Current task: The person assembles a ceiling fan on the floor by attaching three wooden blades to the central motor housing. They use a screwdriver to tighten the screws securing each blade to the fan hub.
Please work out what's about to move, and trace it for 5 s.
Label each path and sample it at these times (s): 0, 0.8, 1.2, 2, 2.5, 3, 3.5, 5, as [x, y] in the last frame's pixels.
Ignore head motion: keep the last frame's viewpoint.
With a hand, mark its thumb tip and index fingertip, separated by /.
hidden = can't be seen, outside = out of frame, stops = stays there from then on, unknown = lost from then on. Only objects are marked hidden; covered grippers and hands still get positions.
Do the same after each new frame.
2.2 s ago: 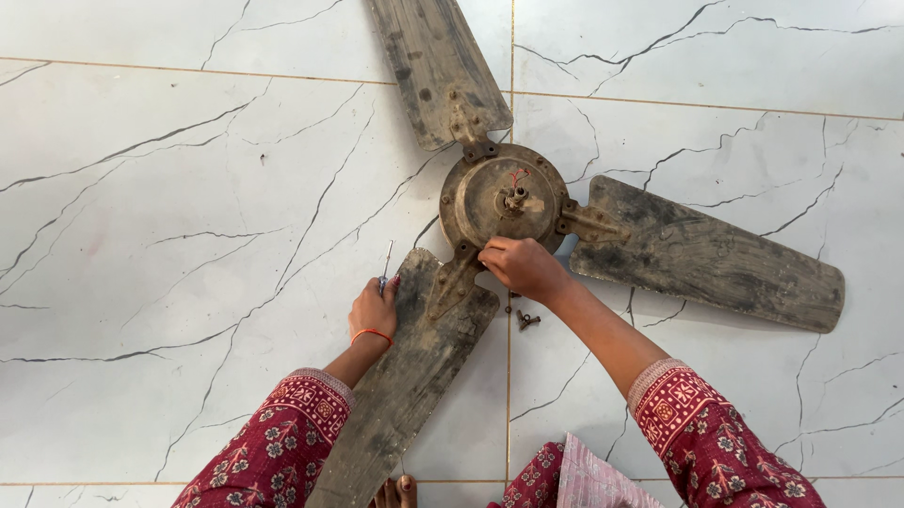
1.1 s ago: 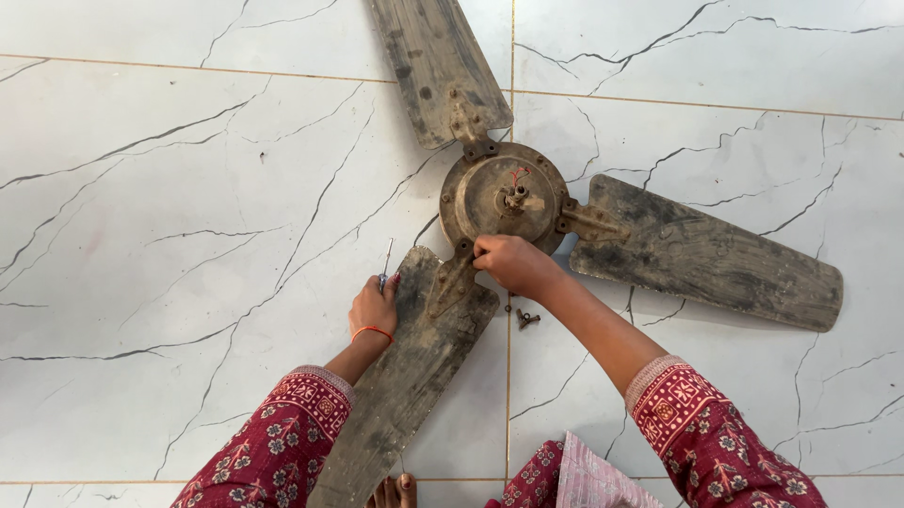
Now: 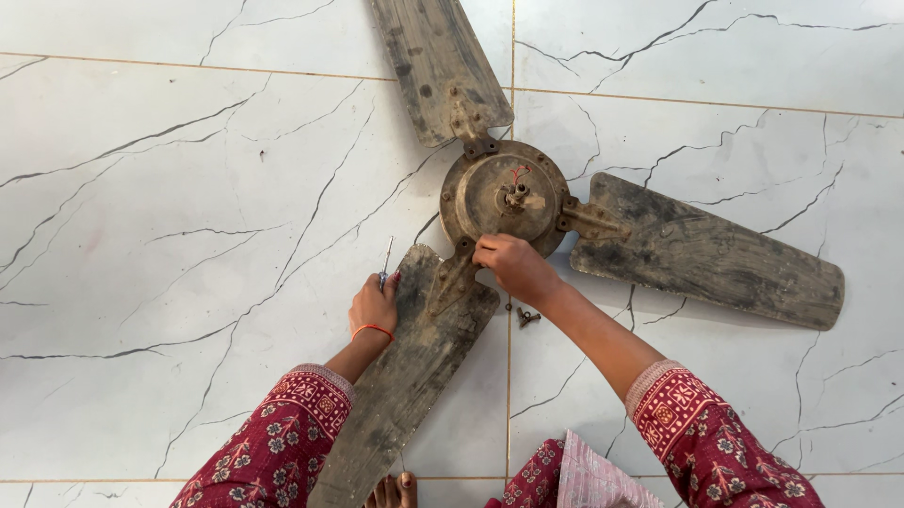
right hand: [494, 260]/[478, 262] [478, 263]/[485, 257] [492, 259]/[484, 262] [480, 264]/[487, 257] [494, 259]/[478, 259] [479, 275]/[479, 264] [487, 256]/[484, 250] [489, 257]/[484, 251]

